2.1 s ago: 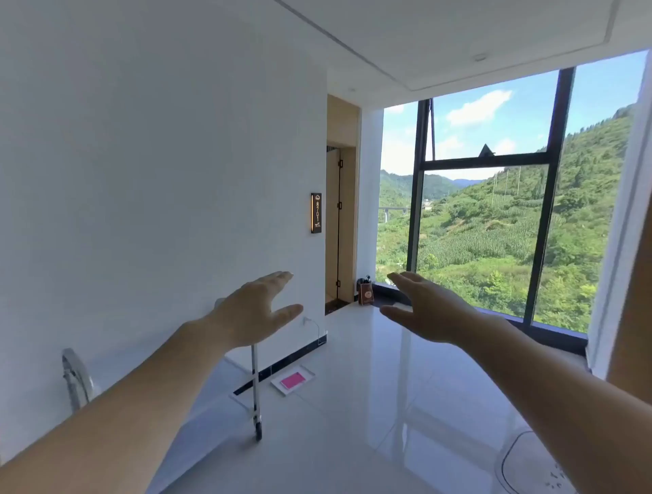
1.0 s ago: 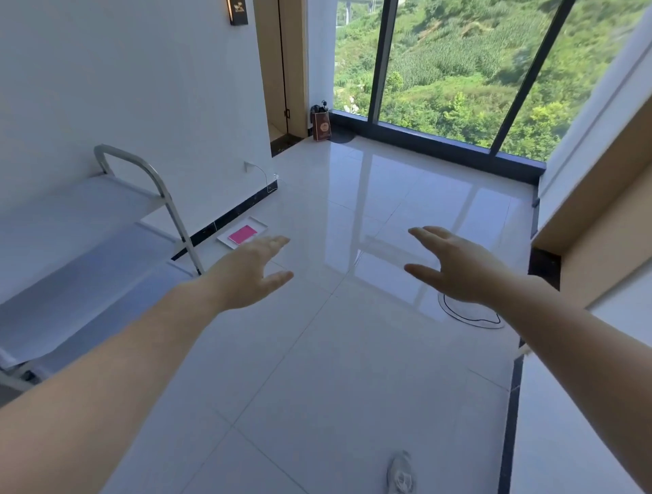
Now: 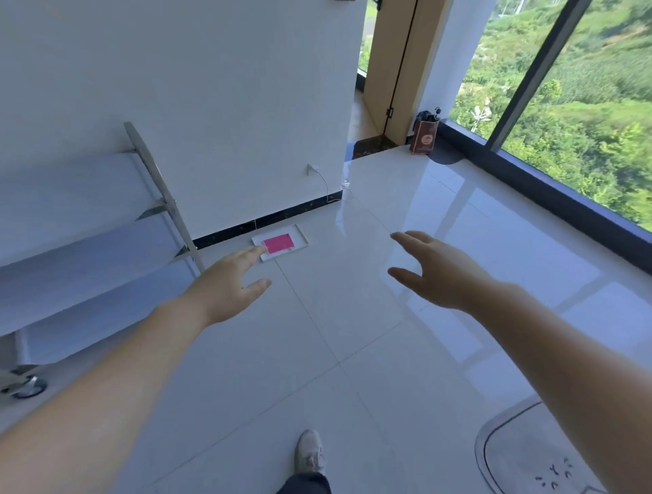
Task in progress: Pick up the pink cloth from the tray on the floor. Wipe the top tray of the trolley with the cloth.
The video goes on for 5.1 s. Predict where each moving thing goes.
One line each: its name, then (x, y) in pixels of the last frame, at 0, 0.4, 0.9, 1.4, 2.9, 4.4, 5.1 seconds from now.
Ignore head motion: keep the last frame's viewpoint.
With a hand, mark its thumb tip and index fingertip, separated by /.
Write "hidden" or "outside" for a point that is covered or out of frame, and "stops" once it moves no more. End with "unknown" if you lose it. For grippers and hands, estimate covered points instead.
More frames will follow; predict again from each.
pink cloth: (279, 243) (279, 243) (279, 243) (279, 243) (279, 243) (252, 187) (197, 26)
left hand: (268, 279)/(266, 246) (309, 203)/(304, 181) (337, 164)/(325, 149) (292, 143)/(281, 133) (267, 217)/(263, 213) (237, 190)/(239, 189) (167, 15)/(170, 19)
right hand: (390, 268)/(392, 230) (397, 184)/(395, 160) (391, 137)/(383, 123) (335, 119)/(327, 112) (286, 209)/(281, 207) (264, 179)/(262, 182) (217, 15)/(210, 20)

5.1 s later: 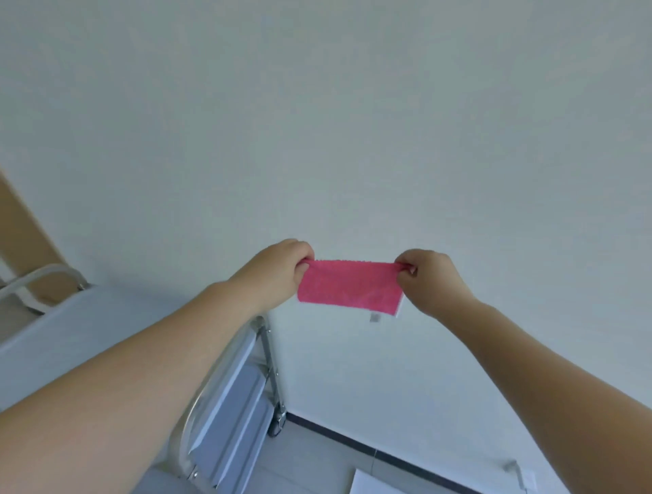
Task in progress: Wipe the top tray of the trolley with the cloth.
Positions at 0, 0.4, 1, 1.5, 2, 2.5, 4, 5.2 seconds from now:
pink cloth: (350, 285) (228, 317) outside (93, 294) (128, 306) (126, 416) (184, 387) (138, 414)
left hand: (305, 260)/(310, 264) (145, 283)/(158, 279) outside (52, 276)/(60, 276) (104, 288)/(107, 290) (101, 361)/(119, 352) (129, 375)/(152, 357) (122, 365)/(144, 351)
right hand: (411, 272)/(393, 274) (318, 264)/(292, 268) (41, 304)/(32, 309) (153, 269)/(150, 274) (169, 306)/(171, 309) (156, 405)/(158, 402) (168, 383)/(193, 366) (119, 414)/(145, 390)

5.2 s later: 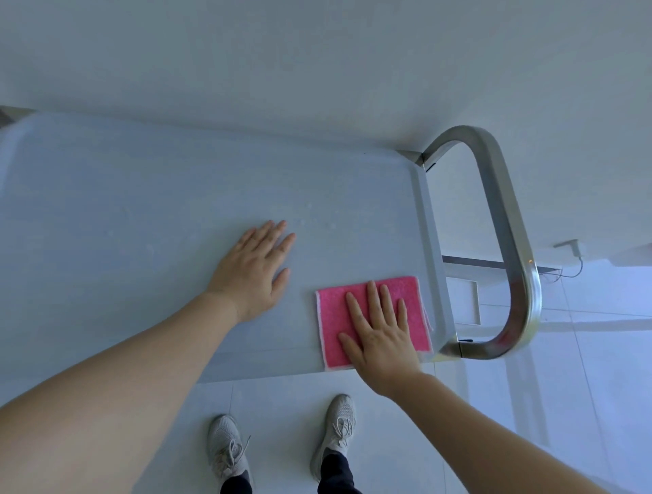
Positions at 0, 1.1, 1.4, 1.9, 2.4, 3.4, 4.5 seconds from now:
pink cloth: (373, 322) (353, 175) (338, 186) (317, 315) (312, 334) (271, 228) (233, 256)
left hand: (287, 267)/(285, 234) (244, 260)/(245, 230) (246, 261)/(248, 230) (245, 263)/(247, 227) (177, 270)/(181, 238) (135, 284)/(143, 254) (133, 286)/(143, 249)
right hand: (342, 331)/(351, 290) (322, 174)/(338, 150) (306, 190)/(317, 160) (284, 334)/(289, 290) (278, 354)/(286, 309) (235, 236)/(245, 200) (195, 270)/(205, 229)

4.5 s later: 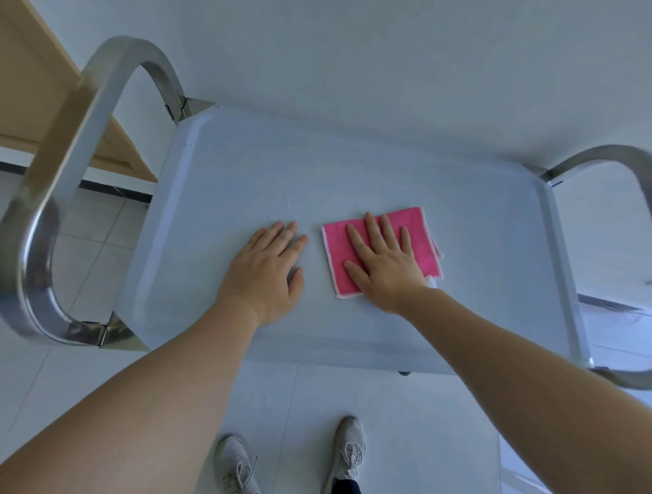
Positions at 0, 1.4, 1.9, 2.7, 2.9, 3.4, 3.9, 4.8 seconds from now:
pink cloth: (380, 252) (345, 307) (343, 280) (318, 159) (299, 198) (285, 309) (286, 306) (258, 153)
left hand: (298, 268)/(300, 236) (208, 271)/(211, 240) (207, 271)/(210, 239) (208, 271)/(212, 238) (207, 272)/(210, 239) (207, 270)/(212, 238) (162, 233)/(180, 201) (43, 178)/(76, 141)
right hand: (347, 260)/(351, 223) (310, 320)/(316, 277) (298, 286)/(330, 248) (283, 173)/(298, 141) (265, 219)/(275, 180) (255, 340)/(261, 287) (253, 337)/(260, 284) (221, 167)/(236, 134)

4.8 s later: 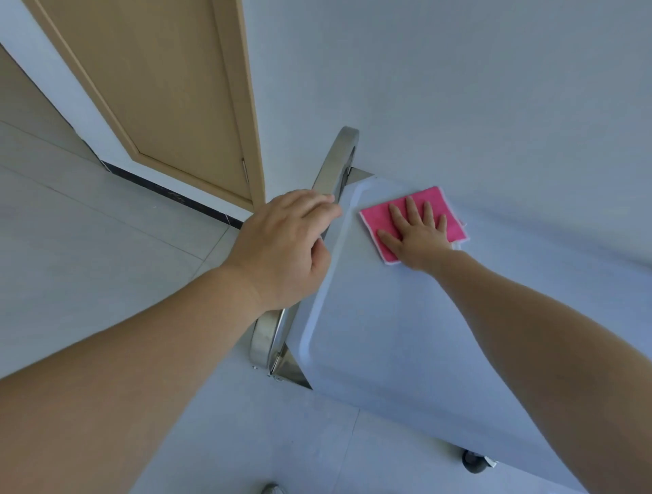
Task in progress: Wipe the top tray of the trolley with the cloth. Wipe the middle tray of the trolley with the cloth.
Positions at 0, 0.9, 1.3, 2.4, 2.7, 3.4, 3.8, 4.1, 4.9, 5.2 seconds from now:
pink cloth: (413, 224) (370, 235) (354, 289) (349, 380) (342, 380) (317, 419) outside outside (291, 447) (280, 390)
left hand: (314, 237)/(331, 209) (316, 235)/(334, 211) (318, 234)/(330, 217) (220, 421)/(227, 391) outside outside outside outside (263, 449)/(262, 442) (247, 463)/(260, 447)
right hand: (380, 231)/(392, 203) (335, 243)/(345, 211) (321, 309)/(326, 265) (321, 418)/(311, 361) (309, 409)/(307, 350) (328, 425)/(311, 416) outside outside (309, 457)/(296, 430) (301, 399)/(295, 374)

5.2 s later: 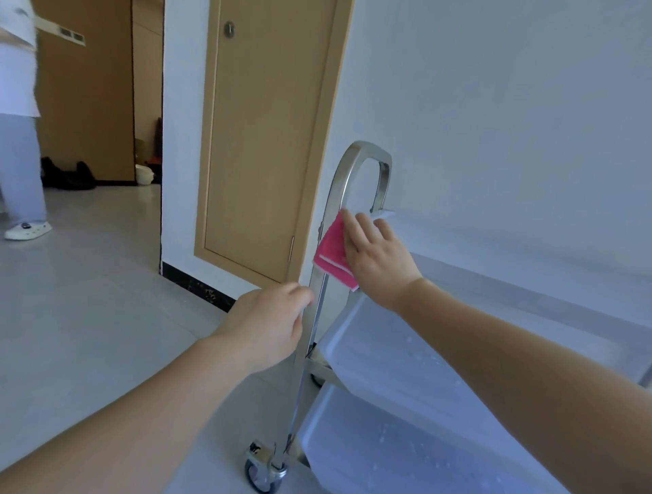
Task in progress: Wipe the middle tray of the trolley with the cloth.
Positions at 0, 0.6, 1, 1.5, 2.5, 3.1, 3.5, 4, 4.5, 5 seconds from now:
pink cloth: (337, 253) (409, 277) (515, 311) outside outside outside (610, 483) outside outside (646, 447)
left hand: (294, 307)/(310, 299) (355, 336)/(372, 327) (445, 361)/(462, 350) (556, 403)/(574, 394) outside outside (576, 448)/(572, 444) (635, 458)/(643, 459) (603, 480)/(598, 453) (599, 477)/(597, 452)
right hand: (357, 258)/(355, 232) (435, 284)/(417, 242) (552, 322)/(530, 277) outside outside outside outside/(618, 469) outside outside (647, 448)/(630, 425)

